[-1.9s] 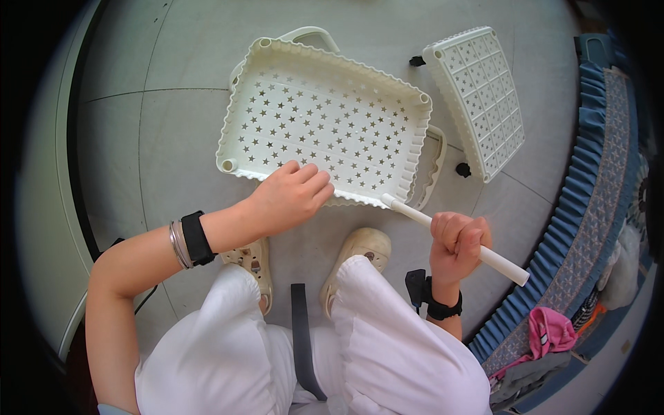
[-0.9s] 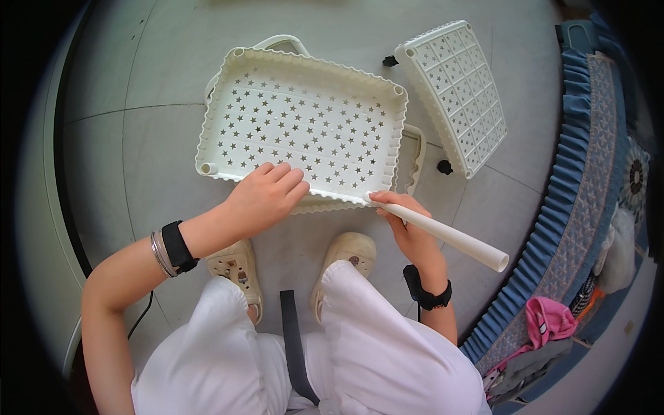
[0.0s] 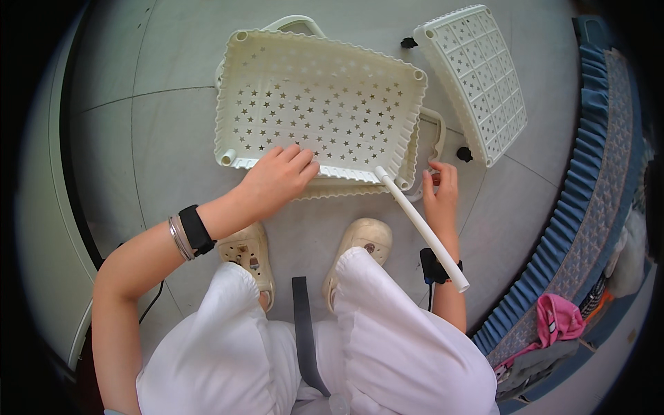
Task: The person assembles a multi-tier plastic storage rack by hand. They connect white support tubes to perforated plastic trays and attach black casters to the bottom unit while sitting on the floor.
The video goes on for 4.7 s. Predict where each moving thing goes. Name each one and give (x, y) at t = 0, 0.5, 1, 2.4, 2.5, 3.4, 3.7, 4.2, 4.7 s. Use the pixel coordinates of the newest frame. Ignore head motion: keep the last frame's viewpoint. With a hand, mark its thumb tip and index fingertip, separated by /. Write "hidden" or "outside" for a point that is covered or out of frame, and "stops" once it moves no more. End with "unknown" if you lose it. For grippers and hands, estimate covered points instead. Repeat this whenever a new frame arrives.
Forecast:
white star-perforated tray: (320, 109) (299, 87) (300, 83) (319, 128) (319, 137) (318, 136) (316, 137) (331, 149) (310, 164)
white support tube: (422, 226) (471, 103) (427, 88) (406, 248) (400, 253) (413, 243) (410, 241) (399, 258) (396, 256)
white support tube: hidden hidden hidden (478, 168) (483, 169) (477, 132) (474, 130) (486, 163) (461, 169)
left hand: (294, 176)/(313, 162) (290, 134)/(289, 133) (285, 126)/(285, 125) (298, 193)/(302, 193) (298, 201)/(303, 201) (298, 201)/(305, 199) (297, 201)/(303, 199) (346, 125)/(358, 105) (334, 108)/(323, 103)
right hand: (427, 171)/(431, 161) (423, 161)/(426, 152) (379, 191)/(376, 186) (447, 129)/(455, 118) (440, 140)/(444, 132) (425, 122)/(430, 118) (421, 121)/(428, 119) (427, 132)/(430, 127) (405, 137)/(401, 120)

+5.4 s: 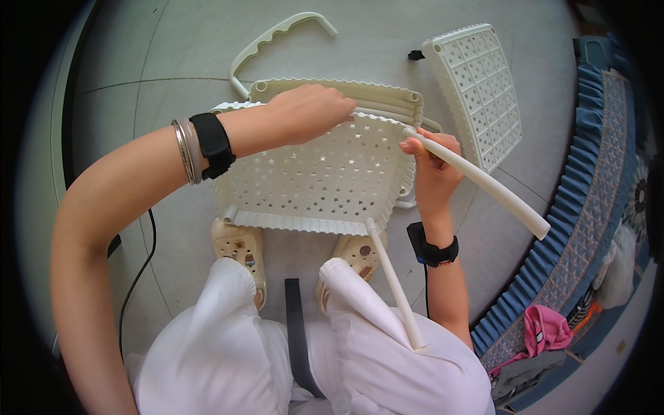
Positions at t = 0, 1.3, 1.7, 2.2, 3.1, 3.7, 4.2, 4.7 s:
white star-perforated tray: (313, 168) (310, 158) (290, 93) (288, 80) (341, 112) (332, 104) (331, 104) (299, 56)
white support tube: (396, 283) (401, 272) (478, 134) (482, 95) (480, 26) (475, 17) (475, 14) hidden
white support tube: (480, 178) (470, 151) hidden hidden (280, 17) (272, 13) hidden hidden
white support tube: hidden hidden hidden (360, 167) (476, 209) (429, 231) (427, 224) (443, 151)
left hand: (345, 121)/(334, 114) (329, 100)/(322, 96) (265, 26)/(260, 32) (229, 22)/(237, 35) (295, 90)/(276, 81) (286, 85)/(268, 73) (287, 85)/(269, 72) (234, 19)/(221, 16)
right hand: (409, 139)/(418, 134) (429, 145)/(436, 131) (414, 160)/(415, 154) (374, 174)/(377, 165) (421, 186)/(428, 182) (388, 194)/(392, 188) (385, 188)/(394, 182) (381, 183)/(380, 175)

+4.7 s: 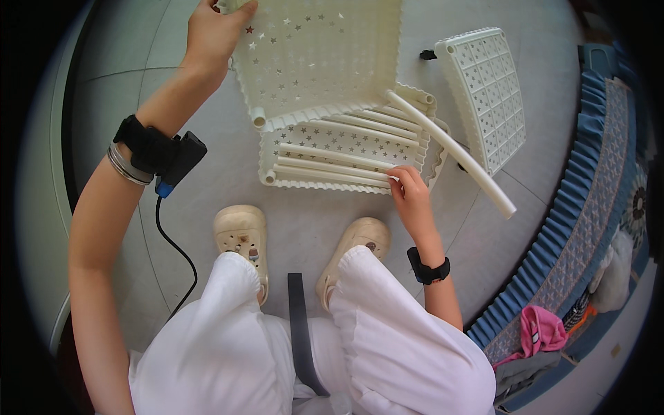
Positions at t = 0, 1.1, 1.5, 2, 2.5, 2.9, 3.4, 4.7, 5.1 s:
white star-perforated tray: (316, 47) (355, 107) (358, 108) (358, 104) (354, 104) (366, 91) outside outside outside
white support tube: hidden (487, 15) (488, 17) (496, 26) (482, 12) (515, 37) hidden hidden hidden
white support tube: hidden (297, 11) (300, 12) (309, 9) (287, 2) outside hidden hidden hidden
white support tube: (456, 150) (455, 227) (455, 227) (449, 230) (458, 223) (460, 204) outside hidden hidden
white support tube: (337, 158) (395, 233) (353, 263) (286, 261) (310, 259) (374, 257) (487, 19) (430, 42) (422, 41)
left hand: (252, 4)/(238, 1) (307, 82)/(296, 74) (306, 84)/(298, 74) (307, 81)/(300, 70) (298, 94)/(297, 87) (317, 70)/(309, 64) unknown
right hand: (392, 180)/(391, 172) (339, 202)/(338, 188) (315, 219)/(316, 207) (295, 208)/(297, 197) (314, 211)/(314, 197) (357, 194)/(355, 187) (397, 184)/(396, 178) (413, 170)/(427, 158) (421, 162)/(426, 155)

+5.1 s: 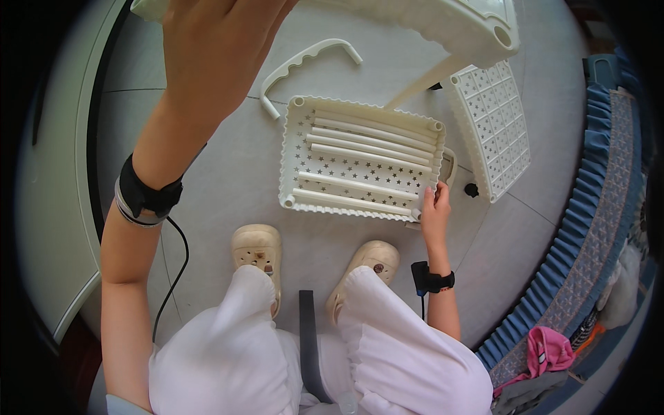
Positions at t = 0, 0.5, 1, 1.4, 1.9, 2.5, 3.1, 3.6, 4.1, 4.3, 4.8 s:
white star-perforated tray: (425, 19) (396, 25) (368, 23) (342, 23) stops
white star-perforated tray: (361, 159) (363, 159) (363, 157) (363, 157) (363, 157) (363, 157) (363, 157) (363, 157) (368, 165) (372, 175) (359, 160)
white support tube: (420, 85) (417, 90) (414, 92) (402, 104) stops
bundle of white tubes: (365, 156) (365, 156) (369, 146) (388, 149) (374, 148) (373, 152) (368, 166) (433, 159) (495, 208) (474, 224) (458, 226)
left hand: outside (306, 3)/outside (312, 15)/outside (352, 170)/(373, 153) (343, 161)/(355, 114) (325, 174)/(359, 132) (320, 161)/(342, 145) (300, 120)/(305, 82) (276, 104)/(290, 91) (276, 115)/(289, 101) (265, 110)/(283, 103)
right hand: (426, 188)/(430, 182) (425, 187)/(441, 172) (387, 195)/(386, 169) (388, 191)/(393, 144) (385, 185)/(392, 130) (386, 186)/(394, 134) (385, 180)/(385, 161) (431, 202)/(442, 188) (456, 221)/(468, 213) (444, 241)/(456, 234) (459, 214)/(474, 201)

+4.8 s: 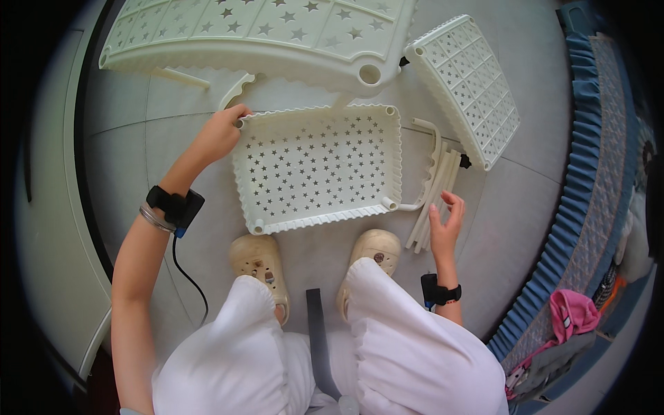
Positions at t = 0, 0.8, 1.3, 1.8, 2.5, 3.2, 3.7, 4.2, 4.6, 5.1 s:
white star-perforated tray: (259, 29) (259, 29) outside (166, 4) (326, 138) (320, 146) (320, 146) (309, 105) (318, 100) (213, 119)
white star-perforated tray: (319, 167) (335, 162) (344, 161) (411, 132) (532, 161) (537, 160) (546, 163) (555, 170) (577, 171) (565, 92)
white support tube: hidden hidden hidden hidden (451, 137) (430, 119) (430, 119) (389, 8) (403, 12) (355, 31)
white support tube: (182, 77) (182, 77) (178, 72) hidden (354, 31) (296, 40) (296, 40) (235, 8) outside (223, 28)
white support tube: hidden hidden hidden outside (358, 264) (346, 262) (346, 262) (376, 196) (392, 187) (376, 205)
white support tube: (342, 102) (342, 102) (339, 86) (132, 55) (258, 229) (240, 223) (240, 223) (243, 194) (257, 181) (228, 219)
white plastic handle: (239, 86) (239, 86) (239, 86) (239, 86) (239, 86) (228, 63) (178, 88) stops
left hand: (231, 130)/(248, 118) (212, 127)/(199, 112) (149, 33)/(133, 7) (119, 53)/(129, 55) (274, 147)/(271, 150) (212, 93)/(213, 83) (250, 115)/(240, 112) (260, 112)/(254, 111) (273, 98)/(258, 100) (234, 82)/(247, 84)
right hand: (432, 206)/(451, 192) (355, 229)/(362, 227) (362, 228)/(369, 228) (414, 230)/(432, 225) (510, 256)/(512, 241) (506, 258)/(504, 247) (510, 263)/(513, 246) (517, 277)/(524, 255) (509, 270)/(522, 260) (582, 263)/(583, 208)

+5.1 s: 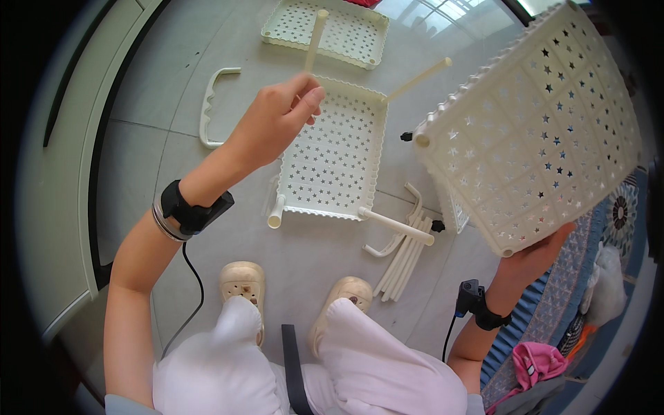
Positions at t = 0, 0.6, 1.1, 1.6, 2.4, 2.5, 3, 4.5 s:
white star-perforated tray: (529, 130) (395, 130) (381, 146) (372, 141) (448, 127) (467, 124) (455, 140) (473, 100)
left hand: (321, 91)/(318, 102) (320, 76)/(320, 92) (314, 89)/(313, 104) (262, 157)/(293, 154) (307, 247)/(313, 158) (312, 246)/(316, 156) (287, 144)/(257, 160) (268, 117)/(269, 73)
right hand: (567, 230)/(556, 197) (488, 177)/(460, 162) (462, 187)/(451, 164) (469, 187)/(456, 168) (516, 203)/(503, 168) (518, 199)/(508, 165) (547, 224)/(538, 187) (495, 219)/(493, 196)

